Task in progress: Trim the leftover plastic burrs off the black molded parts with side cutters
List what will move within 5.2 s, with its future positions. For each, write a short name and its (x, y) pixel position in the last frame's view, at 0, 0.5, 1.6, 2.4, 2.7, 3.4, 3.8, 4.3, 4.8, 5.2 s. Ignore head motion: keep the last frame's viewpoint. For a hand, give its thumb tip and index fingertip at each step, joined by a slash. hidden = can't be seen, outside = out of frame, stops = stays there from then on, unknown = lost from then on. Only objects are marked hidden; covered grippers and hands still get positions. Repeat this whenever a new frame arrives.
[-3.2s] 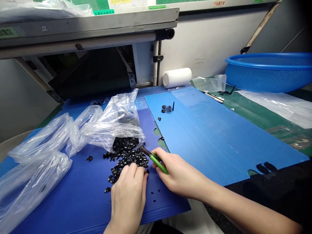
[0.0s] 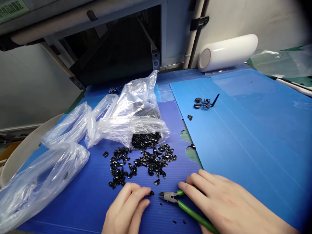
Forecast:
green-handled side cutters: (180, 201) (171, 206) (172, 208) (172, 208) (172, 207) (179, 195) (155, 181) (153, 178) (156, 176) (162, 171)
small black molded part: (151, 193) (147, 199) (149, 202) (152, 201) (152, 201) (151, 200) (148, 202) hidden hidden hidden
left hand: (143, 198)/(152, 191) (147, 204)/(149, 194) (143, 204)/(150, 200) (144, 203)/(150, 206) (145, 202)/(150, 207) (148, 205)/(151, 201) (148, 205)/(150, 205) (134, 189)/(137, 193) (149, 188)/(155, 186) (146, 192)/(153, 187)
right hand: (210, 213)/(190, 200) (202, 220)/(178, 199) (202, 228)/(179, 208) (191, 214)/(167, 189) (182, 206)/(167, 190) (207, 216)/(184, 202) (165, 186)/(156, 184) (168, 191)/(155, 185) (170, 193)/(161, 190) (179, 192)/(166, 185)

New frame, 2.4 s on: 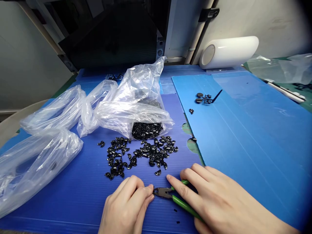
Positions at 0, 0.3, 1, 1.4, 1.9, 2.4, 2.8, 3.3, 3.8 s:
green-handled side cutters: (175, 197) (175, 197) (182, 185) (157, 172) (156, 168) (160, 166) (167, 162) (179, 190) (173, 189)
small black molded part: hidden hidden hidden hidden hidden hidden (154, 176) (153, 180) (150, 182)
left hand: (145, 193)/(152, 196) (146, 192)/(151, 197) (149, 195)/(152, 191) (149, 195)/(152, 195) (136, 179)/(138, 183) (151, 179)/(156, 176) (148, 182)/(155, 177) (150, 184)/(152, 183) (145, 187)/(149, 188)
right hand: (194, 202)/(170, 179) (185, 195)/(169, 180) (210, 204)/(187, 191) (168, 176)/(159, 175) (171, 181)/(158, 175) (174, 183)/(166, 180) (184, 181)/(171, 175) (202, 199)/(185, 190) (193, 197)/(174, 183)

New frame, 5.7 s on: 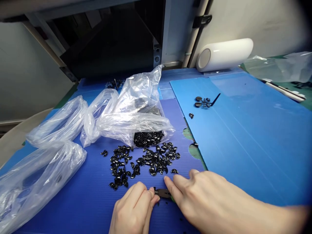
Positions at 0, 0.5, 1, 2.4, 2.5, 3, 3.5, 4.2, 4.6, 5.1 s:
green-handled side cutters: (173, 197) (183, 159) (171, 167) (202, 177) (200, 181) (194, 181) (190, 181) (203, 180) (203, 191) (201, 214)
small black molded part: hidden hidden hidden (171, 175) (171, 176) (171, 177) (172, 178) (179, 175) (177, 184) (169, 200)
left hand: (150, 196)/(153, 205) (149, 191)/(153, 198) (158, 182)/(161, 184) (168, 178)/(170, 177) (167, 179)/(170, 177) (167, 179)/(168, 181) (167, 177)/(168, 185) (168, 179)/(167, 186) (171, 187)/(171, 183) (169, 197)/(168, 204)
right hand: (196, 202)/(173, 189) (190, 173)/(186, 169) (184, 175)/(175, 173) (230, 191)/(202, 174) (226, 194)/(197, 176) (216, 193)/(187, 172) (209, 188)/(189, 174) (230, 194)/(210, 187) (238, 208)/(201, 186) (232, 219)/(195, 192)

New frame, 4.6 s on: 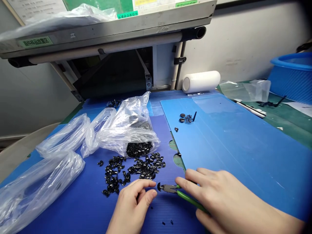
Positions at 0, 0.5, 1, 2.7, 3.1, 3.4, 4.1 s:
green-handled side cutters: (179, 192) (170, 205) (166, 203) (168, 174) (173, 172) (178, 184) (175, 190)
small black molded part: (159, 187) (149, 198) (146, 198) hidden hidden hidden hidden
small black molded part: hidden hidden hidden (154, 177) (156, 181) (156, 186) (158, 183)
left hand: (154, 189)/(156, 188) (149, 196)/(151, 206) (147, 197)/(150, 208) unknown
right hand: (203, 204)/(178, 187) (188, 203)/(169, 189) (182, 203)/(167, 193) (179, 184)/(165, 176) (185, 182)/(174, 176) (198, 192)/(181, 185) (194, 197)/(176, 185)

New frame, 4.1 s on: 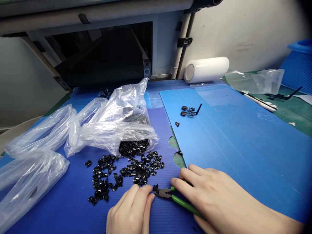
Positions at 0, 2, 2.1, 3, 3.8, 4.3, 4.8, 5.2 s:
green-handled side cutters: (175, 196) (172, 208) (172, 209) (171, 202) (169, 201) (167, 202) (179, 178) (151, 170)
small black molded part: (156, 189) (147, 198) (147, 198) (150, 199) hidden hidden hidden (146, 200)
left hand: (148, 195)/(151, 189) (140, 206)/(143, 191) (140, 205)/(145, 191) (143, 204)/(148, 196) unknown
right hand: (198, 206)/(176, 191) (185, 206)/(177, 201) (183, 207)/(176, 202) (191, 207)/(171, 195) (180, 200)/(166, 187) (173, 196)/(168, 194) (202, 195)/(186, 189) (162, 178)/(154, 174)

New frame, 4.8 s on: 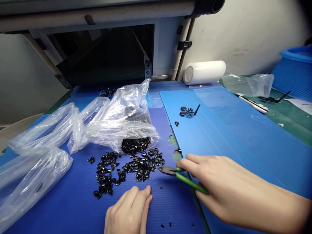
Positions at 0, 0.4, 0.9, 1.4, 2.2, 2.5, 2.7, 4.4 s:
green-handled side cutters: (179, 174) (152, 167) (151, 183) (178, 192) (174, 195) (173, 194) (173, 194) (173, 198)
small black molded part: hidden hidden (145, 193) (153, 191) stops
right hand: (200, 188)/(185, 183) (163, 174)/(155, 170) (162, 191)/(156, 189) (200, 204)/(182, 194) (193, 210)/(180, 198) (191, 205)/(180, 195) (187, 202)/(179, 191) (193, 210)/(177, 198)

